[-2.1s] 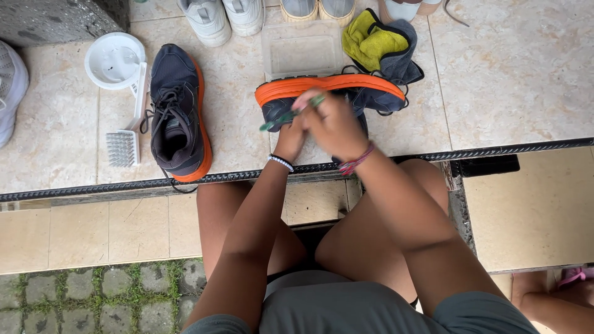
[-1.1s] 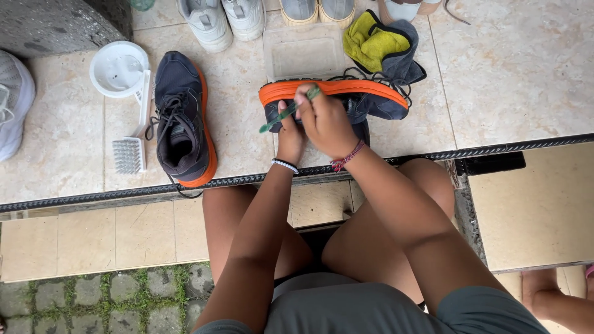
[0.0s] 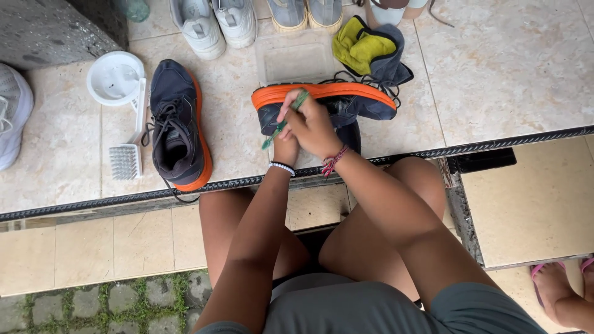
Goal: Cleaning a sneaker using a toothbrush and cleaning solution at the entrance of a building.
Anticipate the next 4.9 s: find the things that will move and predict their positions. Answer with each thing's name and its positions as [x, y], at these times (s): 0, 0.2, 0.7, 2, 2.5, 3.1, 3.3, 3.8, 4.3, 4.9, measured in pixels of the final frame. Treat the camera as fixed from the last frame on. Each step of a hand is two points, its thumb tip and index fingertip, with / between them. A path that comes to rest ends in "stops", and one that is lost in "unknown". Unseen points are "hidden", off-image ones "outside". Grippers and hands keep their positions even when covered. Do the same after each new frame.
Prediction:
green toothbrush: [285, 121] [311, 85] [293, 113] [341, 80] [346, 76] [343, 85] [356, 65] [345, 79] [345, 72] [322, 92]
left hand: [299, 114]/[299, 121] [308, 119]/[303, 125] [303, 119]/[306, 121] [309, 112]/[293, 139] [310, 112]/[298, 134] [310, 112]/[310, 115] [309, 112]/[305, 118] [310, 113]/[305, 124] [308, 112]/[305, 123] [307, 111]/[308, 119]
right hand: [292, 102]/[289, 99] [322, 74]/[320, 71] [298, 92]/[300, 94] [345, 69]/[344, 60] [356, 61]/[354, 50] [345, 71]/[347, 66] [369, 50]/[368, 39] [354, 62]/[355, 53] [343, 62]/[347, 58] [322, 79]/[322, 69]

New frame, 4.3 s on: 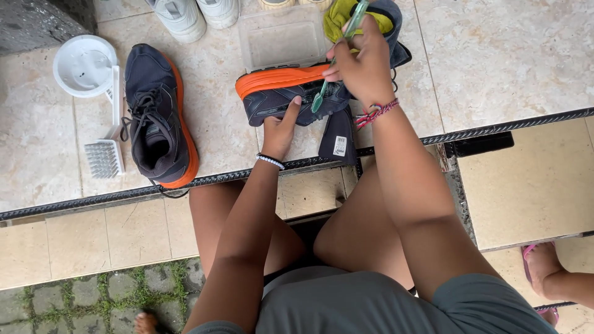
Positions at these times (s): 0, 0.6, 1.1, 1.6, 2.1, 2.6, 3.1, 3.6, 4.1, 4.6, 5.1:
green toothbrush: [339, 56] [313, 79] [344, 52] [336, 76] [331, 67] [337, 63] [332, 63] [334, 62] [329, 62] [321, 71] [309, 86]
left hand: [299, 99]/[296, 112] [298, 99]/[299, 108] [298, 99]/[288, 123] [299, 99]/[294, 116] [298, 99]/[288, 113] [299, 98]/[284, 123] [298, 100]/[295, 112] [298, 100]/[298, 97] [298, 101]/[289, 122] [294, 98]/[283, 126] [293, 98]/[283, 125]
right hand: [336, 45]/[340, 40] [312, 65]/[312, 53] [350, 34]/[354, 22] [338, 59]/[343, 47] [330, 55]/[333, 50] [338, 47]/[340, 40] [337, 48]/[336, 39] [338, 44]/[341, 27] [337, 45]/[343, 22] [315, 63]/[321, 48] [307, 69]/[309, 65]

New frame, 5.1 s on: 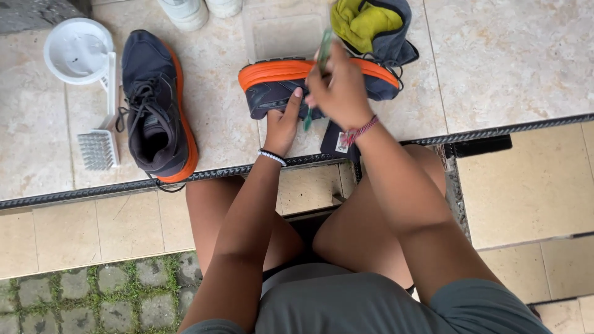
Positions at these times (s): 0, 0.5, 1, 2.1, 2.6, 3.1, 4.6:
green toothbrush: [317, 80] [347, 55] [350, 31] [328, 37] [330, 29] [315, 56] [284, 76]
left hand: [299, 91]/[288, 119] [297, 89]/[300, 94] [264, 84]/[291, 75] [287, 88]/[288, 117] [287, 89]/[290, 116] [288, 90]/[293, 115] [300, 107]/[300, 121]
right hand: [317, 61]/[318, 58] [352, 33]/[356, 29] [362, 19]/[350, 19] [346, 32]/[335, 28] [342, 40]/[331, 25] [329, 50]/[320, 49] [281, 68]/[282, 69]

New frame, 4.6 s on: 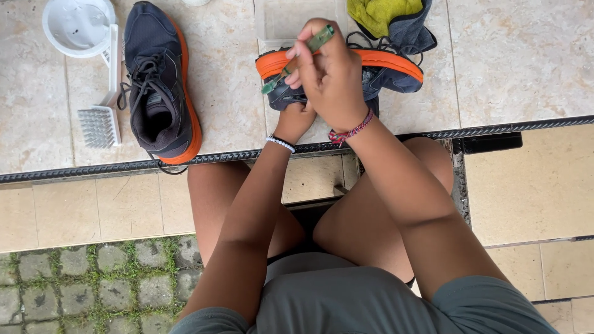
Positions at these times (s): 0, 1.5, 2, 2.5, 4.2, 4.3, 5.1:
green toothbrush: [297, 60] [286, 80] [288, 80] [310, 60] [269, 83] [275, 78] [291, 70]
left hand: [309, 95]/[308, 111] [301, 78]/[306, 87] [301, 76]/[305, 88] [319, 86]/[316, 107] [277, 85]/[267, 75] [267, 94]/[254, 84] [323, 84]/[319, 104]
right hand: [295, 52]/[295, 52] [285, 60]/[292, 59] [297, 58]/[295, 61] [311, 52]/[313, 53] [278, 64]/[274, 66] [281, 63]/[277, 64] [292, 63]/[291, 60]

